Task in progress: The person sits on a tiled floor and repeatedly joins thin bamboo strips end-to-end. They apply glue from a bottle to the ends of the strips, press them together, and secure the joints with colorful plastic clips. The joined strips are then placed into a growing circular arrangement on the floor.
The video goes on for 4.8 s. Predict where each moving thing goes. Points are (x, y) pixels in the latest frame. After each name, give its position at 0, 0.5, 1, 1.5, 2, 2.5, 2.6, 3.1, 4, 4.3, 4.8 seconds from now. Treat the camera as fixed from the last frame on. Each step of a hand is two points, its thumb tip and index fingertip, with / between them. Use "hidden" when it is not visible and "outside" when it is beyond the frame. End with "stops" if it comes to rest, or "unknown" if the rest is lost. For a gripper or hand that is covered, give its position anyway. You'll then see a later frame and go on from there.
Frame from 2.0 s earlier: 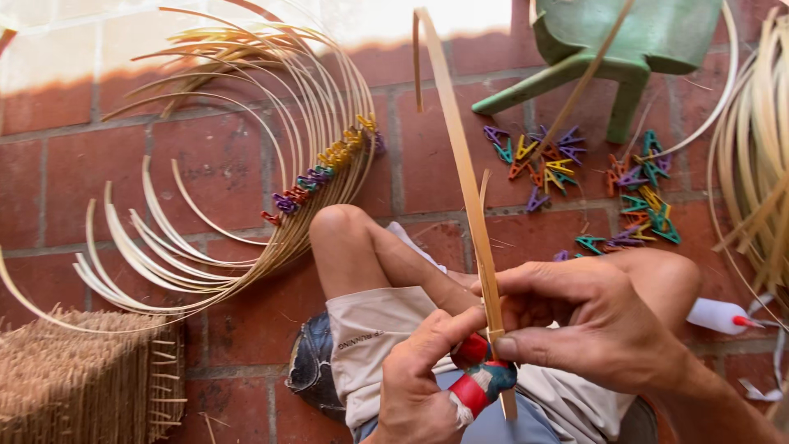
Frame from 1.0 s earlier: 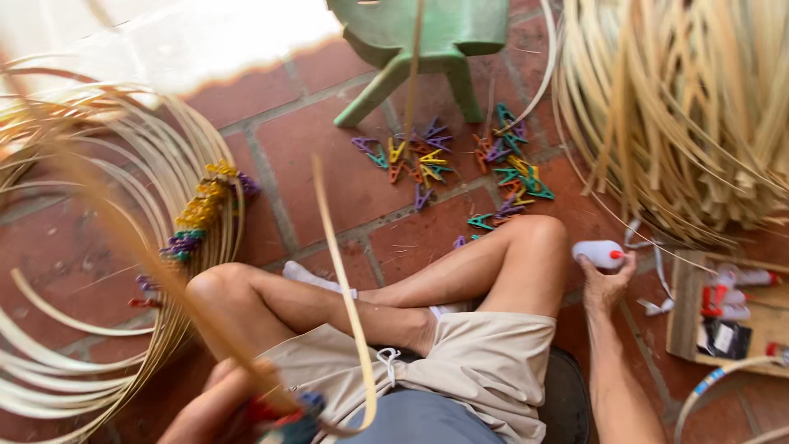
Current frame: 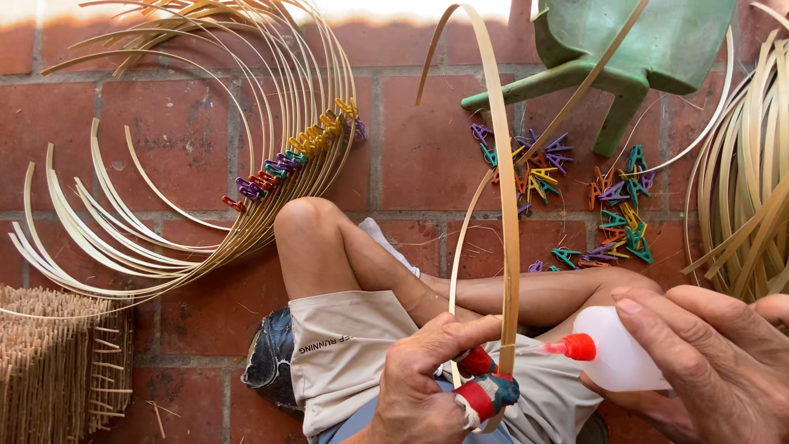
joined bamboo strip: (508, 203) (519, 213) (505, 204) (420, 211) (426, 194) (470, 203) (475, 208) (497, 204) (391, 205) (409, 197) (482, 204)
white glue bottle with red cap: (623, 349) (648, 359) (644, 328) (676, 333) (680, 339) stops
purple plastic clip: hidden hidden hidden hidden hidden (525, 230) (538, 279) (523, 370) (454, 340) (464, 342) (518, 358)
yellow plastic clip: hidden hidden hidden hidden hidden hidden hidden hidden (573, 159) (573, 159) (522, 209)
left hand: (497, 391)/(503, 321) (507, 399)/(510, 330) (493, 391)/(500, 321) (384, 377)/(413, 315) (395, 375)/(427, 317) (469, 383)/(467, 328) (472, 390)/(471, 333) (478, 411)/(486, 352) (394, 386)/(409, 327) (404, 388)/(416, 326) (464, 394)/(466, 340)
right hand: (600, 380)/(626, 296) (655, 354)/(632, 316) (617, 347)/(666, 278) (668, 321)/(708, 326) (572, 269)/(577, 257) (534, 249)/(531, 226) (561, 301)/(540, 268) (554, 392)/(514, 356) (526, 196)/(547, 180) (524, 206)/(533, 196) (527, 213)/(531, 193)

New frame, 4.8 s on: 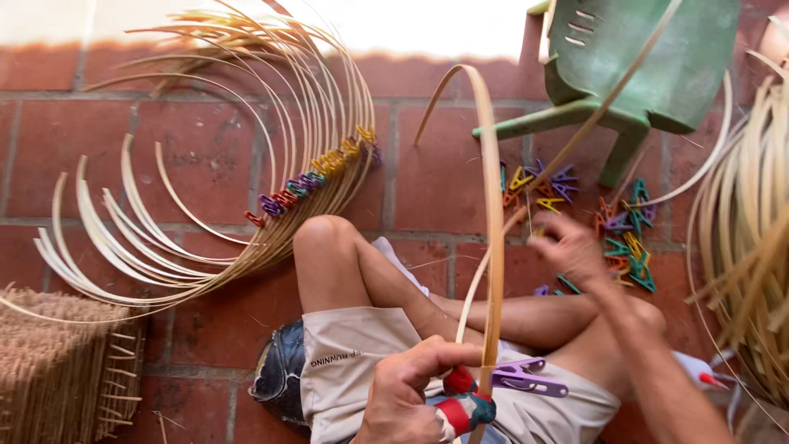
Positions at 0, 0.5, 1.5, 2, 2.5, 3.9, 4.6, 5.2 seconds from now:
joined bamboo strip: (494, 228) (543, 238) (541, 240) (482, 234) (369, 218) (247, 250) hidden hidden
purple plastic clip: (528, 377) (528, 386) (530, 404) (550, 332) (454, 249) hidden hidden hidden
yellow plastic clip: (538, 234) (430, 386) (401, 372) (523, 400) (306, 293) hidden hidden hidden
long thin bamboo strip: (607, 104) (607, 104) (607, 104) (607, 104) (607, 104) (607, 104) (548, 199) (543, 213)
curved pale bamboo strip: (722, 133) (722, 133) (722, 133) (722, 133) (722, 133) (722, 133) (722, 133) (764, 97)
left hand: (474, 412)/(477, 358) (481, 431)/(469, 338) (464, 400)/(450, 359) (495, 375)/(498, 348) (358, 335)/(356, 296) (265, 223)/(272, 228) (389, 172)/(419, 141) (269, 79)/(325, 53)
right hand: (534, 238)/(538, 220) (433, 394)/(442, 361) (556, 274)/(547, 260) (517, 377)/(538, 381) (498, 367)/(529, 345) (504, 326)/(503, 322) (491, 228)/(479, 223) (649, 190)/(643, 189)

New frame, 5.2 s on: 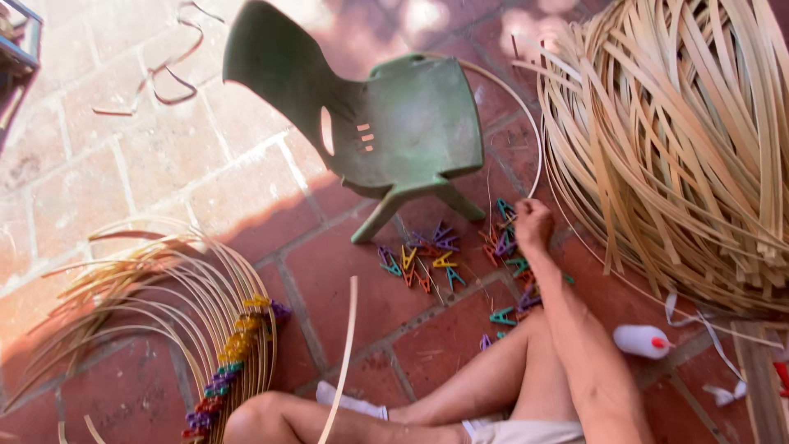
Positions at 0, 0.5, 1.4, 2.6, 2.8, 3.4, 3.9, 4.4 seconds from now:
long thin bamboo strip: (345, 358) (361, 314) outside outside outside outside outside outside
curved pale bamboo strip: (524, 109) (540, 99) outside outside (160, 436) (222, 375) (226, 432) (253, 427)
left hand: (63, 397)/(124, 326) outside/(335, 390) outside outside outside outside/(350, 431) outside outside
right hand: (516, 201)/(513, 201) (535, 180)/(533, 174) (300, 408)/(303, 398) (282, 417)/(294, 413) (296, 408)/(302, 402) (352, 403)/(336, 360) outside/(344, 373) (481, 426)/(462, 362)

